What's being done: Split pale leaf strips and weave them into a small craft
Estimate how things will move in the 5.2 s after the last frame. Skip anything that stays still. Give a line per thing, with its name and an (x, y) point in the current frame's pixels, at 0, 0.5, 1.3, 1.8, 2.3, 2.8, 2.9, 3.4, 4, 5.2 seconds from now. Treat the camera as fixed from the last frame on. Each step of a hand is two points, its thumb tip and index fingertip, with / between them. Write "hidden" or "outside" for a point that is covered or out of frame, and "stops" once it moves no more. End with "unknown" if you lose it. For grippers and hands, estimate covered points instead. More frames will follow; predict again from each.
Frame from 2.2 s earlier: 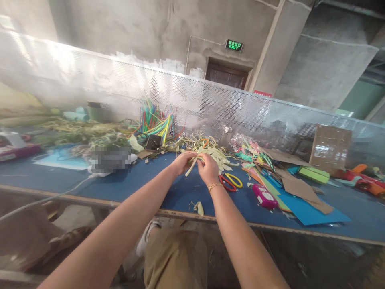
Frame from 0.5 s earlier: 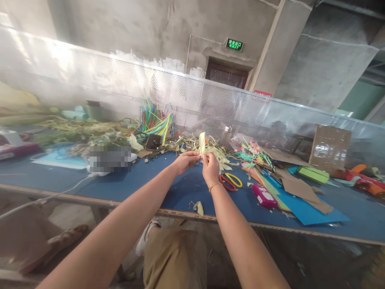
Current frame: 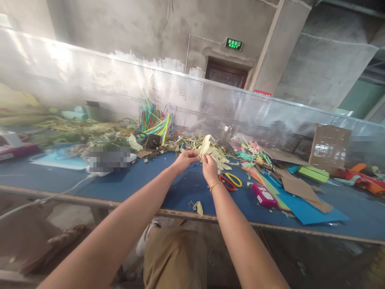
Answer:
bunch of pale leaf strips: (203, 150) (205, 153) (203, 154) (203, 155) (200, 156) (196, 157) (196, 158) (201, 155) (203, 156) (198, 153)
left hand: (202, 160)/(201, 156) (201, 158)/(201, 157) (200, 156)/(204, 155) (201, 156)/(202, 152) (200, 155)/(200, 152) (198, 153)/(196, 153) (199, 154)/(197, 153) (202, 158)/(202, 155) (202, 161)/(204, 155) (199, 154)/(199, 152)

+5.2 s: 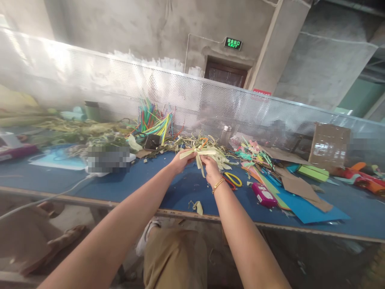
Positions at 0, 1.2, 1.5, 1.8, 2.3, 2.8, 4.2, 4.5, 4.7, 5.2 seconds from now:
left hand: (199, 154)/(199, 152) (190, 151)/(186, 151) (193, 153)/(189, 152) (196, 156)/(193, 154) (201, 158)/(198, 158) (201, 158)/(197, 156) (201, 158)/(199, 157) (200, 157)/(197, 157) (201, 158)/(199, 157) (197, 154)/(194, 156)
right hand: (201, 156)/(200, 158) (198, 156)/(195, 155) (201, 154)/(196, 155) (198, 156)/(197, 154) (200, 155)/(198, 150) (203, 155)/(202, 156) (199, 160)/(201, 160) (201, 158)/(202, 160) (202, 157)/(203, 158) (196, 159)/(196, 159)

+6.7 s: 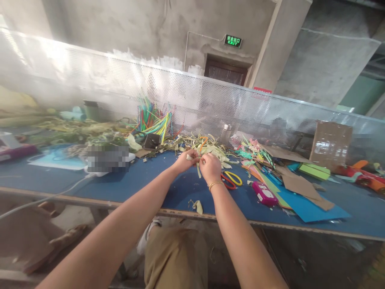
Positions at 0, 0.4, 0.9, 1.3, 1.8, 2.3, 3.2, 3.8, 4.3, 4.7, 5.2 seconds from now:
left hand: (201, 160)/(198, 159) (198, 157)/(196, 157) (198, 158)/(196, 157) (199, 157)/(197, 157) (199, 158)/(199, 157) (200, 159)/(199, 156) (199, 158)/(200, 157) (203, 162)/(200, 166) (207, 170)/(207, 165) (205, 164)/(206, 163) (204, 163)/(203, 167)
right hand: (203, 160)/(202, 163) (201, 157)/(199, 157) (200, 158)/(200, 160) (201, 159)/(199, 159) (201, 159)/(199, 158) (202, 158)/(202, 158) (203, 155)/(201, 160) (210, 155)/(211, 158) (215, 153)/(215, 156) stops

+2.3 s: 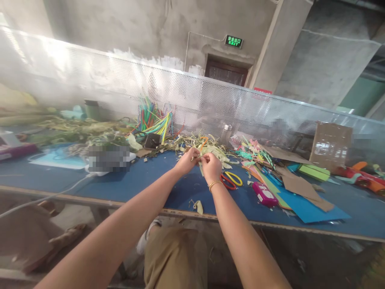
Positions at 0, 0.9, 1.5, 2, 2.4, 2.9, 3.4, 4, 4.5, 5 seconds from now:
bunch of pale leaf strips: (200, 160) (200, 159) (201, 163) (202, 163) (201, 159) (198, 162) (198, 156) (197, 154) stops
left hand: (200, 160)/(199, 156) (199, 158)/(200, 158) (204, 162)/(200, 166) (207, 171)/(207, 165) (206, 165)/(206, 163) (205, 164)/(203, 167) (204, 161)/(201, 159) (196, 154)/(194, 157) (198, 153)/(197, 153) (197, 162)/(197, 166)
right hand: (202, 158)/(203, 158) (203, 155)/(202, 160) (211, 155)/(211, 158) (216, 153)/(215, 156) (214, 154)/(214, 156) (214, 154)/(214, 156) (211, 153)/(209, 153) (205, 158)/(204, 160) (205, 157)/(207, 150) (194, 157)/(194, 158)

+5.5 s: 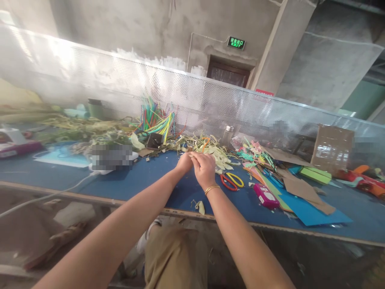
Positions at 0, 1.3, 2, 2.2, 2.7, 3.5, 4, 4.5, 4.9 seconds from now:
bunch of pale leaf strips: (195, 153) (194, 151) (199, 156) (199, 157) (200, 157) (201, 158) (202, 155) (204, 154) (206, 154)
left hand: (199, 159)/(198, 159) (196, 153)/(196, 150) (205, 160)/(202, 157) (205, 159)/(201, 159) (205, 159)/(204, 157) (205, 161)/(204, 163) (204, 163)/(205, 156) (203, 158)/(199, 164) (204, 159)/(203, 151)
right hand: (194, 159)/(192, 155) (191, 168)/(191, 173) (207, 154)/(206, 162) (208, 155)/(208, 164) (210, 154)/(219, 152) (208, 155)/(206, 159) (206, 156)/(206, 158) (210, 157)/(213, 156) (206, 157)/(208, 156)

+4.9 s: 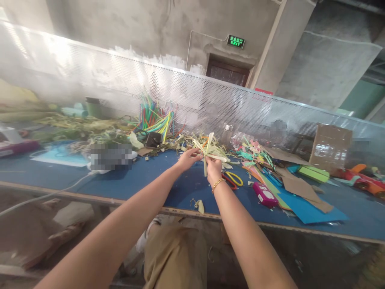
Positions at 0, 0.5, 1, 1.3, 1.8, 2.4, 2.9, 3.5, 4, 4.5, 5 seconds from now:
bunch of pale leaf strips: (206, 153) (201, 153) (201, 154) (200, 155) (200, 155) stops
left hand: (204, 157)/(203, 150) (202, 154)/(199, 154) (205, 158)/(203, 156) (204, 160)/(203, 159) (203, 161)/(202, 161) (201, 157)/(198, 160) (202, 159)/(197, 162) (200, 158)/(200, 156) (201, 158)/(199, 156) (202, 157)/(201, 158) (203, 158)/(199, 162)
right hand: (205, 156)/(207, 155) (208, 157)/(210, 155) (204, 155)/(203, 155) (203, 155)/(203, 158) (206, 154)/(206, 158) (200, 159)/(199, 162) (200, 160)/(198, 164) (204, 159)/(202, 160) (203, 159)/(201, 159) (202, 159)/(200, 161) (202, 159)/(200, 164)

